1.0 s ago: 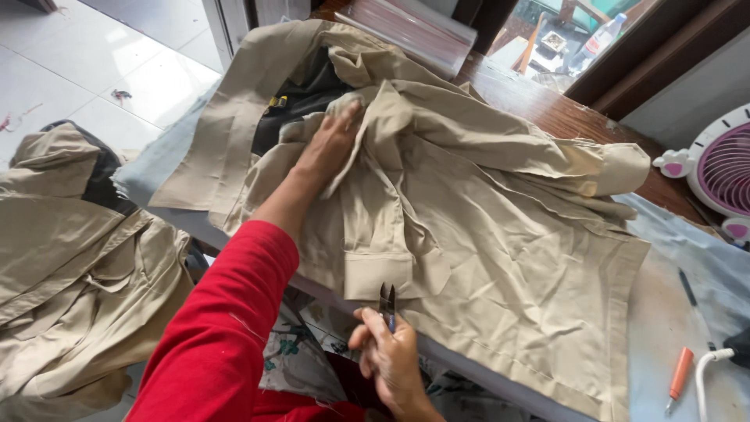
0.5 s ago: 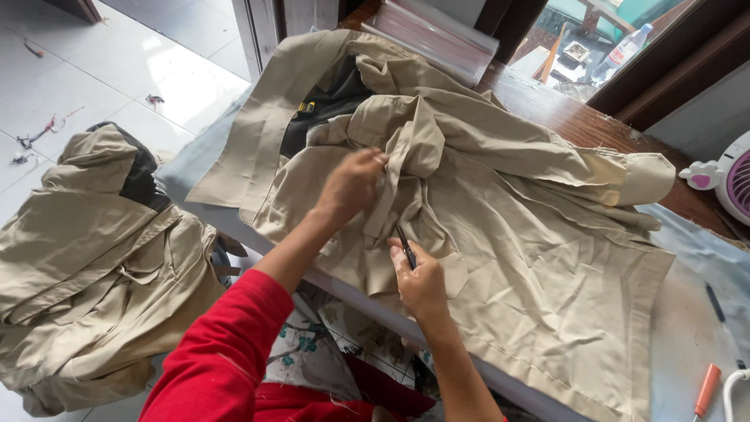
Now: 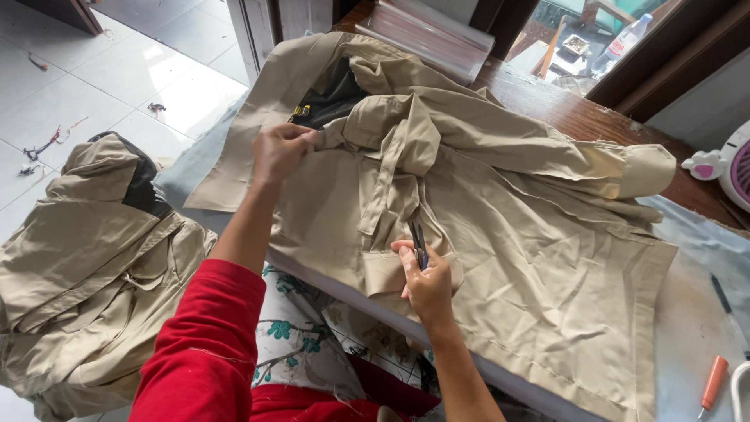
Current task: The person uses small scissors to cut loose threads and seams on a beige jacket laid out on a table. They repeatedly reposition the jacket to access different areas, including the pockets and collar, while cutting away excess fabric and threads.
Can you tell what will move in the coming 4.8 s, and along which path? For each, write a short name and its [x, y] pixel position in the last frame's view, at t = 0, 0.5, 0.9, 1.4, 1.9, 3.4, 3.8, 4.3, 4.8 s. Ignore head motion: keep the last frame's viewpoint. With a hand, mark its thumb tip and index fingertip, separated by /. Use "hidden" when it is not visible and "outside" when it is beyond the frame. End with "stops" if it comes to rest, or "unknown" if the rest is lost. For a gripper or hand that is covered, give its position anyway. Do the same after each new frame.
beige jacket with dark lining: [445, 197] [445, 197] [445, 196] [444, 201] [453, 205] [469, 205] stops
small black thread scissors: [418, 245] [419, 247] [421, 246] [364, 128] [354, 146] [362, 154] [358, 148] [351, 150] [358, 155]
left hand: [316, 136]/[312, 130] [290, 137]/[292, 141] [294, 169]/[300, 172] [310, 143]/[321, 138] [278, 139]/[292, 129] [322, 180]/[330, 174] [295, 165]/[311, 157] [297, 158]/[312, 154] [309, 174]/[323, 171]
right hand: [404, 250]/[397, 248] [404, 251]/[396, 249] [405, 249]/[398, 248] [347, 131]/[340, 135] [343, 146]/[337, 147] [356, 160]/[350, 138] [346, 147]/[340, 127] [346, 155]/[343, 132] [352, 154]/[346, 135]

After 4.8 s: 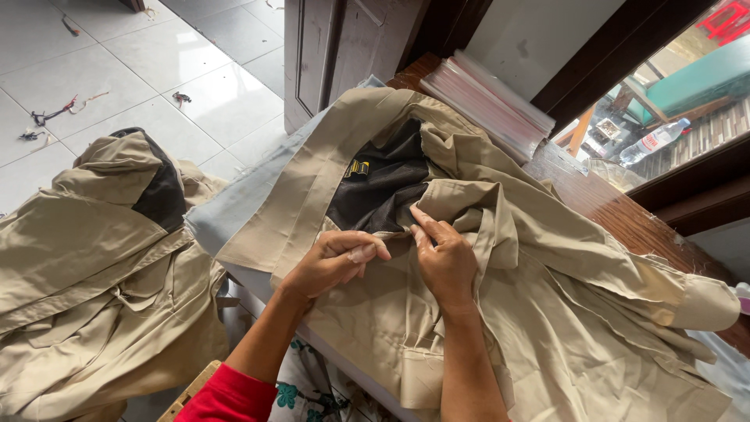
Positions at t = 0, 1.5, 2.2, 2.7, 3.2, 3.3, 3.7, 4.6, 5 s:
beige jacket with dark lining: [510, 286] [511, 285] [512, 285] [499, 271] stops
small black thread scissors: [420, 231] [359, 232] [353, 232] [461, 225] [558, 388] [515, 393] [545, 413] outside outside
left hand: [369, 248]/[384, 248] [308, 188]/[315, 173] [304, 188]/[311, 173] [368, 419]/outside outside outside [431, 359]/[481, 366] [438, 404]/[450, 381] [467, 421]/[463, 387]
right hand: [413, 228]/[411, 207] [363, 242]/[356, 226] [360, 244]/[351, 228] [448, 233]/[460, 209] [540, 388]/[521, 391] [502, 392]/[490, 415] [512, 398]/[506, 413] outside/[512, 416] outside

